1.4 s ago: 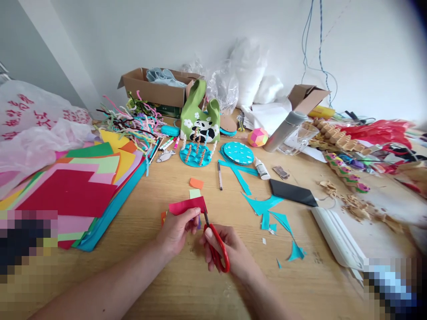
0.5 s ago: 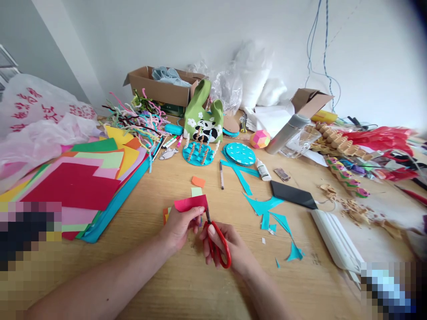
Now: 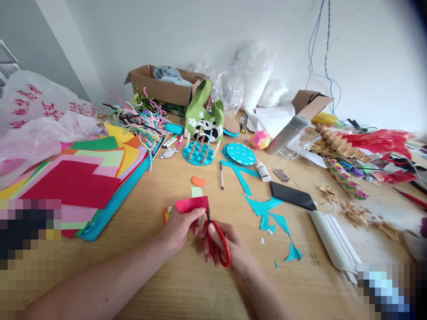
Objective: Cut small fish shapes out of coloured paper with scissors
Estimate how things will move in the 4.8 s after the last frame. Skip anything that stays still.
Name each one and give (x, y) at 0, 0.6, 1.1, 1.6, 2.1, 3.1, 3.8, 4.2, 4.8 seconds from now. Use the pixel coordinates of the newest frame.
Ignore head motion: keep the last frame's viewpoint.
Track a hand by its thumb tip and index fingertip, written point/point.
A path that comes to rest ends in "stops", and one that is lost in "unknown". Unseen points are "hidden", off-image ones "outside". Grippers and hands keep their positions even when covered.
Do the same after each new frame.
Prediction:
left hand: (206, 209)/(200, 217) (206, 209)/(200, 217) (201, 201)/(202, 211) (208, 208)/(207, 216) stops
right hand: (207, 223)/(197, 236) (209, 222)/(201, 239) (209, 222)/(203, 239) (210, 220)/(204, 237) (207, 224)/(201, 238) (207, 225)/(203, 240) stops

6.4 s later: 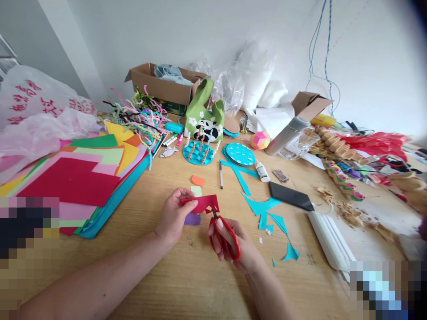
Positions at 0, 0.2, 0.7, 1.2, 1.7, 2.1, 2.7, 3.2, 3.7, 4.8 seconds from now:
small red paper piece: (202, 204) (206, 209) (201, 220) (205, 227) (204, 227) (204, 227) (203, 227) (203, 227) (202, 228) (199, 229)
left hand: (199, 201)/(192, 196) (203, 209)/(204, 200) (208, 205)/(203, 204) (208, 210)/(205, 213) stops
right hand: (215, 218)/(208, 236) (219, 215)/(210, 234) (215, 221)/(207, 241) (212, 222)/(211, 244) (211, 225)/(211, 245) (211, 225)/(211, 244) (212, 225)/(212, 248) (211, 225)/(211, 244) (211, 227)/(211, 244) (210, 226)/(207, 243)

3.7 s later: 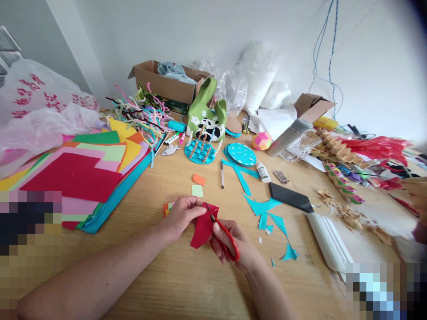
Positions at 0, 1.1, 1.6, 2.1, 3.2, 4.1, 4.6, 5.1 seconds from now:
red-handled scissors: (222, 234) (222, 235) (223, 235) (224, 235) (226, 236) (231, 224) (225, 226) (227, 226)
small red paper piece: (204, 226) (200, 226) (197, 226) (196, 226) (193, 228) (208, 203) (202, 204) (203, 203)
left hand: (209, 210)/(207, 213) (209, 209)/(208, 212) (209, 210)/(205, 214) (210, 211)/(206, 213) (211, 215)/(206, 216) (204, 205)/(218, 211) (197, 187)/(213, 202) (209, 219)/(213, 213)
right hand: (212, 225)/(211, 242) (211, 224)/(207, 241) (211, 226)/(208, 242) (212, 229)/(213, 243) (214, 232)/(217, 247) (223, 211)/(218, 226) (215, 216)/(212, 230) (215, 216)/(213, 228)

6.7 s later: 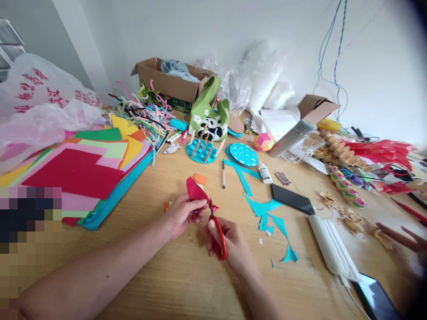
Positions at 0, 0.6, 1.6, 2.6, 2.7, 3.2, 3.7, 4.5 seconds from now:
left hand: (210, 201)/(207, 204) (209, 202)/(208, 203) (210, 209)/(205, 213) (209, 206)/(202, 209) stops
right hand: (207, 221)/(207, 235) (211, 222)/(204, 238) (209, 227)/(212, 241) (207, 228)/(211, 240) (208, 226)/(211, 240) (208, 226)/(212, 241) stops

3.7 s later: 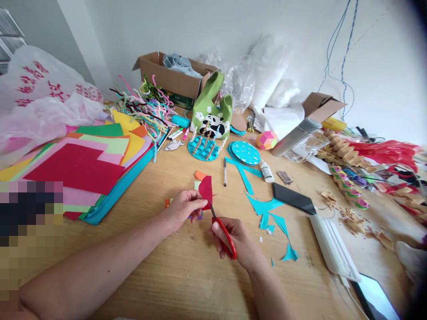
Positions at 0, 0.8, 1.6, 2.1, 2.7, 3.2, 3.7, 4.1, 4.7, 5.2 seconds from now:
small red paper piece: (206, 190) (208, 190) (207, 190) (208, 190) (208, 190) (208, 191) (204, 193) (205, 195) (204, 199) (204, 199)
right hand: (208, 224)/(214, 238) (208, 226)/(216, 238) (209, 225)/(214, 238) (209, 225)/(214, 238) (211, 223)/(211, 238) (210, 226)/(214, 239) (212, 223)/(212, 239) stops

